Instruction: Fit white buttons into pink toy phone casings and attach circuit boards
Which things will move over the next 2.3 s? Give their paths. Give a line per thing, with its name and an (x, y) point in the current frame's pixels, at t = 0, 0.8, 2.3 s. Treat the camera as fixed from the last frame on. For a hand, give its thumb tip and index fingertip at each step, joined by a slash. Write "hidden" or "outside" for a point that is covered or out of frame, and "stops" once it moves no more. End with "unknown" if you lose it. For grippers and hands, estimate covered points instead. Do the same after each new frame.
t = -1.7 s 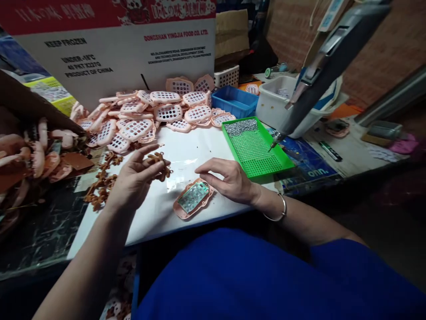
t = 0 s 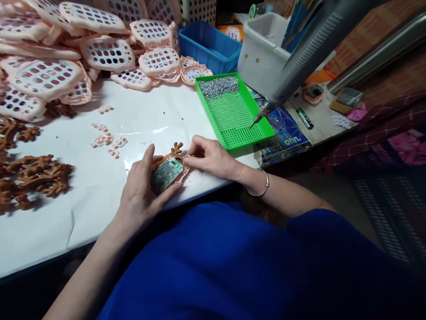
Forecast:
pink casing with green circuit board: (168, 175) (169, 174) (141, 186)
brown plastic antler piece: (175, 150) (183, 146) (151, 162)
left hand: (179, 185)/(157, 142) (176, 185)/(155, 138) (123, 182)/(113, 155)
right hand: (182, 160)/(193, 157) (176, 151)/(179, 152) (172, 73)/(176, 73)

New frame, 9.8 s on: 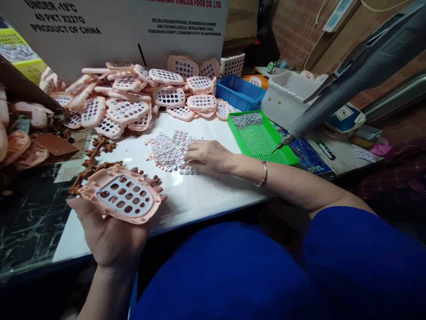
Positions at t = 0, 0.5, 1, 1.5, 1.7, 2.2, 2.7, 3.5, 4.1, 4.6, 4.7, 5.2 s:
pink perforated front casing: (122, 195) (146, 194) (174, 188) (171, 182) (172, 183) (174, 175) (162, 167) (172, 172) (169, 172) (168, 171) (169, 171) (172, 171)
white button pad: (190, 167) (198, 170) (191, 162) (172, 182) (172, 184) (173, 176) (162, 168) (172, 171) (169, 171) (168, 170) (169, 170) (172, 170)
left hand: (69, 190)/(121, 171) (93, 189)/(139, 169) (136, 178)/(172, 163) (146, 182)/(172, 165) (147, 183)/(169, 164) (140, 165)/(164, 147) (129, 157)/(160, 146) (148, 158)/(179, 152) (140, 158)/(161, 144) (142, 161)/(172, 150) (143, 162)/(173, 151) (144, 161)/(178, 151)
right hand: (187, 162)/(187, 163) (203, 175)/(190, 164) (194, 168)/(184, 160) (174, 202)/(166, 189) (175, 205)/(171, 193) (172, 167)/(166, 163) (183, 118)/(179, 121) (142, 132)/(142, 134) (184, 179)/(178, 179) (181, 188)/(179, 185) (183, 190)/(180, 185) (187, 184)/(184, 184)

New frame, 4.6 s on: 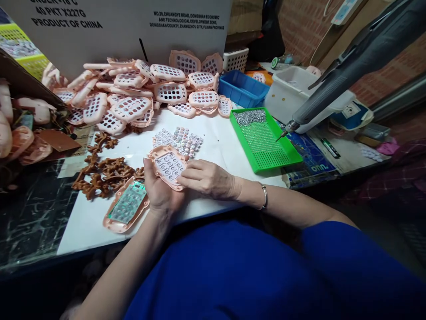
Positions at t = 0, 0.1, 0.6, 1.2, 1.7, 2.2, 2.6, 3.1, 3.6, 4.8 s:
pink perforated front casing: (169, 167) (170, 168) (174, 167) (226, 139) stops
pink perforated front casing: hidden hidden hidden hidden hidden hidden hidden hidden (191, 100) (180, 197)
pink perforated front casing: (203, 99) (203, 99) (203, 99) (203, 99) (203, 99) (203, 99) (195, 96) (168, 144) (156, 148) (160, 191)
white button pad: (169, 166) (170, 167) (172, 166) (223, 140) stops
left hand: (143, 158)/(173, 147) (144, 158)/(175, 148) (145, 157)/(179, 148) (152, 152)/(185, 153) (182, 138)/(196, 148) (199, 146)/(200, 150) (190, 145)/(182, 140) (190, 157)/(169, 130) (169, 140)/(167, 138) (154, 193)/(175, 168)
right hand: (182, 184)/(180, 182) (184, 186)/(181, 182) (188, 181)/(185, 181) (224, 152)/(224, 157) (202, 106)/(200, 96) (205, 98)/(201, 91) (196, 110)/(195, 92) (181, 117)/(177, 108) (190, 117)/(193, 91) (182, 133)/(174, 124)

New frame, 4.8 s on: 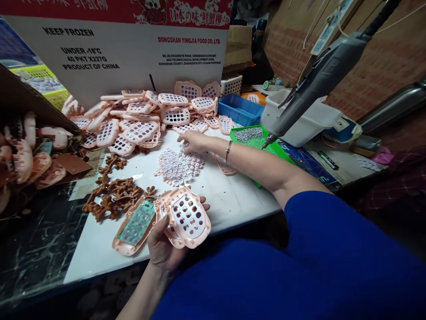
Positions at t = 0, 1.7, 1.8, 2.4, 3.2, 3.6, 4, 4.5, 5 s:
pink perforated front casing: (188, 217) hidden (206, 212) (188, 212) (178, 213) (194, 208) (206, 206) (208, 204) (236, 158)
pink perforated front casing: (169, 212) hidden (177, 198) (165, 205) (157, 206) (163, 201) (173, 199) (176, 198) (196, 201)
white button pad: hidden (196, 209) (195, 210) (185, 210) (178, 210) (186, 203) (195, 202) (196, 201) (229, 155)
right hand: (187, 152)/(178, 143) (198, 220)/(186, 208) (197, 219)/(185, 209) (175, 177)/(168, 179) (155, 171)/(156, 167) (197, 204)/(197, 204) (204, 209)/(201, 209) (210, 219)/(204, 212) (227, 167)/(230, 170)

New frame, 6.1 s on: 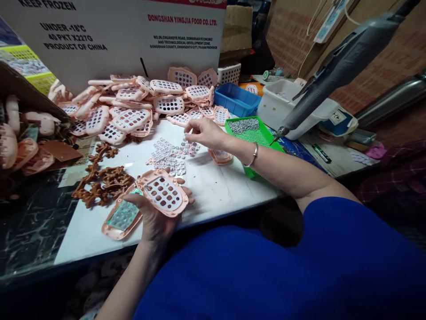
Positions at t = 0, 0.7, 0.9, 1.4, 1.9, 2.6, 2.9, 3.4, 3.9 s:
pink perforated front casing: (163, 193) (176, 193) (173, 192) (171, 194) (167, 194) (168, 190) (173, 187) (164, 195) (175, 183)
white button pad: (190, 147) (179, 196) (175, 193) (170, 192) (166, 193) (169, 190) (174, 187) (160, 192) (175, 182)
left hand: (125, 194)/(166, 164) (140, 185)/(167, 160) (139, 180)/(167, 160) (142, 194)/(174, 165) (136, 196)/(174, 170) (136, 184)/(179, 167) (151, 187)/(181, 166) (137, 210)/(178, 175) (143, 200)/(176, 168)
right hand: (188, 140)/(184, 137) (181, 189)/(173, 187) (185, 206)/(178, 196) (165, 176)/(164, 175) (140, 149)/(141, 155) (187, 207)/(183, 204) (191, 207)/(185, 203) (192, 209)/(170, 199) (197, 198)/(187, 191)

